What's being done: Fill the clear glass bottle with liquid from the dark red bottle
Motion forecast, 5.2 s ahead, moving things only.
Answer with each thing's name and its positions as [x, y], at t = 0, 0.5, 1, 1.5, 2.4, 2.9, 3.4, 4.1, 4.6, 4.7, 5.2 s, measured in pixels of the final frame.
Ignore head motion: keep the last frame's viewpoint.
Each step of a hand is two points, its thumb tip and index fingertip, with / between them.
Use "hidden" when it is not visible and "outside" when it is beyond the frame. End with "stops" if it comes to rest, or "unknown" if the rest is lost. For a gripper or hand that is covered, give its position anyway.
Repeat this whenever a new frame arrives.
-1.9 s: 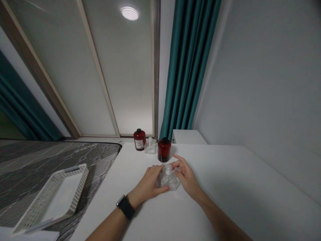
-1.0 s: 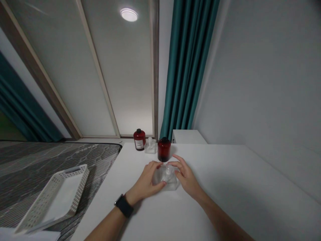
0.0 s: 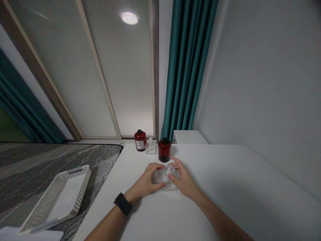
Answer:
clear square glass bottle: [169, 177] [168, 178] [167, 177] [167, 177] [167, 176] [158, 171] [150, 162] [150, 161] [152, 161] [154, 161] [162, 161]
dark red bottle: [165, 150] [165, 150] [165, 150] [165, 150] [165, 150] [165, 150] [165, 150] [164, 150] [173, 161] [176, 165] [179, 170]
left hand: [164, 184]/[165, 169] [165, 184]/[165, 168] [165, 183]/[165, 168] [164, 182]/[164, 165] [163, 185]/[164, 166] [152, 177]/[154, 162] [145, 166]/[145, 154] [146, 166]/[146, 154] [150, 165]/[146, 153] [151, 165]/[147, 156] [155, 171]/[158, 164]
right hand: [169, 175]/[170, 157] [170, 175]/[169, 157] [169, 175]/[170, 155] [169, 174]/[169, 156] [169, 173]/[168, 161] [170, 173]/[170, 160] [172, 171]/[170, 160] [160, 149]/[167, 136] [170, 159]/[176, 140] [173, 163]/[179, 143] [177, 171]/[182, 152]

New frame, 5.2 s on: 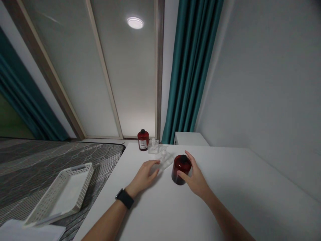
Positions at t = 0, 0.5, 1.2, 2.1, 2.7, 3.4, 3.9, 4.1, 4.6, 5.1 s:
dark red bottle: [181, 169] [181, 170] [171, 174] [163, 177] [161, 179] [161, 179] [155, 177] [148, 175] [132, 166] [126, 154]
left hand: [157, 170]/[160, 163] [161, 177]/[165, 162] [166, 178]/[166, 161] [167, 178]/[164, 164] [161, 175]/[160, 163] [161, 179]/[162, 162] [156, 177]/[155, 162] [150, 174]/[148, 160] [135, 164]/[133, 153] [128, 152]/[126, 144]
right hand: [179, 170]/[185, 152] [179, 171]/[185, 152] [173, 177]/[178, 157] [178, 182]/[170, 173] [172, 181]/[167, 167] [172, 179]/[169, 171] [166, 178]/[161, 168] [159, 175]/[154, 166] [145, 166]/[138, 157] [141, 149]/[138, 141]

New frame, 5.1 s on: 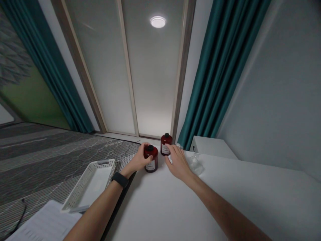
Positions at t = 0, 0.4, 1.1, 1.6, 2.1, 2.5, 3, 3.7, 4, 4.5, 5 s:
dark red bottle: [151, 159] [151, 151] [153, 143] stops
left hand: [153, 157]/[150, 147] [153, 148]/[151, 141] [154, 141]/[153, 135] [155, 141]/[154, 134] [152, 153]/[146, 139] [152, 155]/[151, 148] [152, 155]/[151, 149] [151, 155]/[147, 143] [148, 150]/[147, 141] [158, 149]/[161, 148] [169, 155]/[171, 154]
right hand: [167, 156]/[164, 145] [167, 140]/[167, 132] [164, 141]/[163, 137] [163, 142]/[162, 137] [163, 142]/[162, 137] [163, 142]/[162, 137] [163, 141]/[162, 136] [162, 141]/[159, 133] [163, 139]/[161, 130] [170, 144]/[165, 135] [192, 146]/[183, 141]

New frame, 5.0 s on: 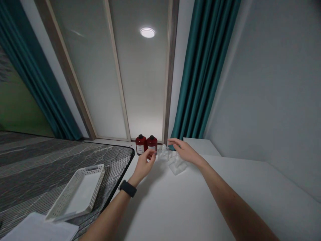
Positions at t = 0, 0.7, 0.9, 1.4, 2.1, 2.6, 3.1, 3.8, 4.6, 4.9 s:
clear square glass bottle: [177, 165] [177, 164] [176, 164] [165, 171] [155, 165] [152, 165] [149, 166] [143, 161] [136, 158] [136, 158]
clear square glass bottle: [164, 153] [164, 153] [164, 153] [164, 153] [164, 153] [166, 161] [163, 167] [155, 163] [147, 159] [147, 159]
left hand: [155, 154]/[156, 154] [161, 173]/[165, 169] [163, 177]/[166, 169] [161, 176]/[163, 164] [148, 171]/[153, 161] [150, 170]/[152, 160] [144, 171]/[149, 158] [147, 166]/[144, 156] [139, 161]/[135, 152] [137, 163]/[132, 152]
right hand: [174, 145]/[166, 142] [183, 166]/[180, 153] [181, 168]/[178, 157] [170, 176]/[168, 166] [165, 156]/[165, 149] [168, 164]/[168, 158] [167, 169]/[164, 160] [156, 169]/[156, 162] [148, 162]/[149, 156] [148, 162]/[149, 155]

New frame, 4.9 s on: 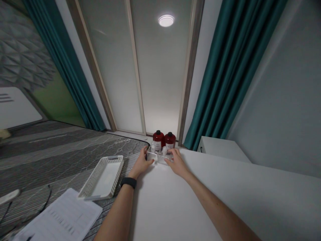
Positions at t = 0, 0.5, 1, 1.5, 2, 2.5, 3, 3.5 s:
left hand: [153, 159]/[149, 147] [152, 161]/[151, 155] [152, 160]/[148, 149] [143, 150]/[143, 147] [171, 157]/[172, 152] [198, 185]/[202, 185] [199, 191]/[204, 193] [199, 189]/[203, 194]
right hand: [166, 159]/[166, 152] [166, 159]/[166, 153] [166, 160]/[168, 150] [174, 158]/[175, 148] [198, 165]/[194, 158] [220, 188]/[213, 183] [221, 194]/[213, 193] [220, 195]/[212, 194]

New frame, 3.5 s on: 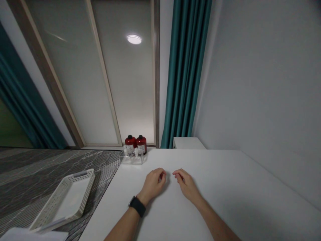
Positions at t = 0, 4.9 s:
right hand: [177, 174]/[172, 176] outside

